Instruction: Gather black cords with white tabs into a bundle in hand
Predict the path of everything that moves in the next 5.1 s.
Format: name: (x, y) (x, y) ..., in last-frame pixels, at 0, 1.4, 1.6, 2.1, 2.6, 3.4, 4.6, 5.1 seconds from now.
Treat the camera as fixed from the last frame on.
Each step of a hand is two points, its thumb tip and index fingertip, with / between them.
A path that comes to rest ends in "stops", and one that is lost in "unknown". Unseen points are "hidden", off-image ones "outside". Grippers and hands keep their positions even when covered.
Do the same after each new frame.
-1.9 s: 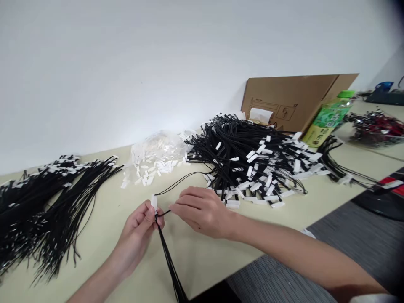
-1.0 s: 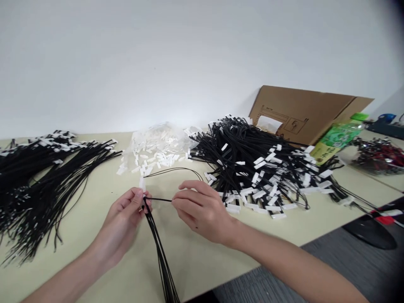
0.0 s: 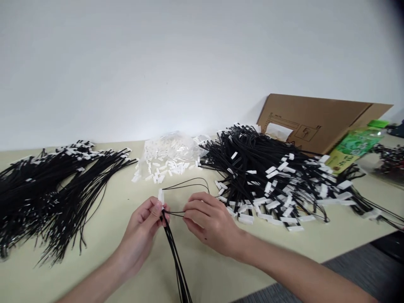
black cord bundle with white tabs: (166, 225) (165, 220) (163, 218) (166, 208) (166, 219) (166, 220) stops
left hand: (163, 203)/(164, 212) (161, 199)/(160, 205) (162, 199)/(162, 206) (163, 195)/(165, 204) (163, 197)/(165, 202) (165, 197)/(166, 205) (164, 200)/(166, 205) (162, 197)/(165, 202)
right hand: (187, 219)/(184, 221) (191, 220)/(186, 217) (193, 209)/(189, 207) (192, 208)/(186, 203) (192, 211)/(193, 200) (194, 211)/(206, 216) (178, 210)/(170, 211) (170, 209)/(166, 209)

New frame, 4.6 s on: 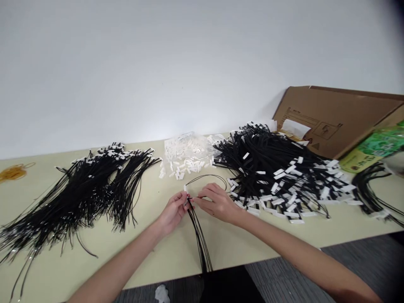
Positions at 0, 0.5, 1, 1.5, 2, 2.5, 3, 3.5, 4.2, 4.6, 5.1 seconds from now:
left hand: (189, 194)/(189, 196) (187, 191)/(189, 194) (189, 193)/(190, 196) (190, 194)/(190, 199) (190, 193)/(191, 199) (191, 194)/(190, 199) (191, 194)/(190, 199) (195, 198)/(194, 204) (191, 193)/(190, 199) stops
right hand: (199, 201)/(194, 202) (193, 200)/(190, 200) (196, 201)/(192, 201) (240, 159)/(238, 164) (211, 189)/(207, 188) (212, 189)/(208, 188) (213, 188)/(208, 187) (208, 195)/(207, 197) (203, 201)/(196, 196) (198, 210)/(192, 209) (198, 211)/(195, 211)

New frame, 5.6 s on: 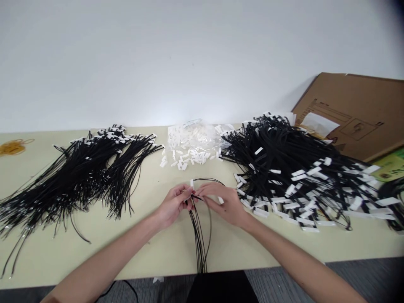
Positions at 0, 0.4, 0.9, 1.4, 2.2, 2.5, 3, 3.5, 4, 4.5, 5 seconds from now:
left hand: (194, 188)/(194, 195) (193, 187)/(193, 194) (196, 190)/(195, 197) (199, 194)/(196, 199) (200, 196)/(198, 202) (201, 198)/(199, 204) (202, 200)/(200, 206) (203, 200)/(200, 205) (202, 200)/(199, 205) (202, 199)/(199, 205) (202, 203)/(200, 207)
right hand: (204, 198)/(199, 197) (275, 149)/(268, 144) (213, 190)/(209, 193) (211, 190)/(210, 197) (209, 191)/(210, 197) (211, 194)/(209, 198) (210, 195)/(210, 200) (211, 195)/(209, 201) (212, 195)/(211, 201) (212, 194)/(213, 202) (212, 197)/(213, 204)

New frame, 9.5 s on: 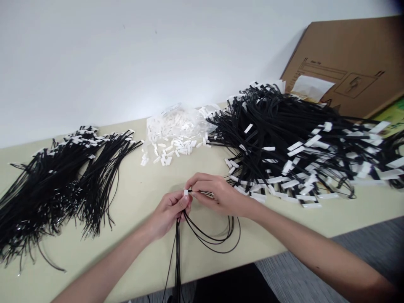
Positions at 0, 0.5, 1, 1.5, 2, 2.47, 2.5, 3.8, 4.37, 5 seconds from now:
left hand: (190, 196)/(189, 207) (188, 193)/(187, 204) (187, 192)/(187, 204) (187, 193)/(186, 206) (187, 193)/(186, 207) (184, 193)/(191, 204) stops
right hand: (196, 194)/(195, 204) (195, 196)/(194, 203) (197, 195)/(198, 203) (197, 194)/(197, 203) (194, 192)/(196, 200) (195, 191)/(196, 199) (196, 191)/(196, 199) (196, 189)/(192, 196) stops

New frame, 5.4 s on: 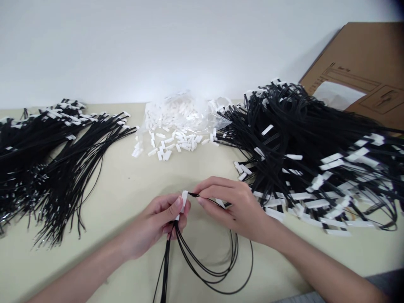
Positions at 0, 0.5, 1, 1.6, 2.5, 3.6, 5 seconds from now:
black cord bundle with white tabs: (176, 226) (176, 226) (175, 227) (178, 234) (174, 233) (174, 218) (182, 225)
left hand: (185, 200)/(185, 216) (185, 199)/(185, 215) (184, 199)/(185, 217) (187, 204)/(185, 221) (183, 200)/(184, 215) (177, 188)/(181, 204) (187, 196)/(190, 214)
right hand: (202, 202)/(198, 208) (202, 203)/(197, 210) (202, 205)/(195, 210) (200, 208)/(194, 215) (203, 206)/(200, 214) (210, 190)/(194, 187) (205, 199)/(201, 204)

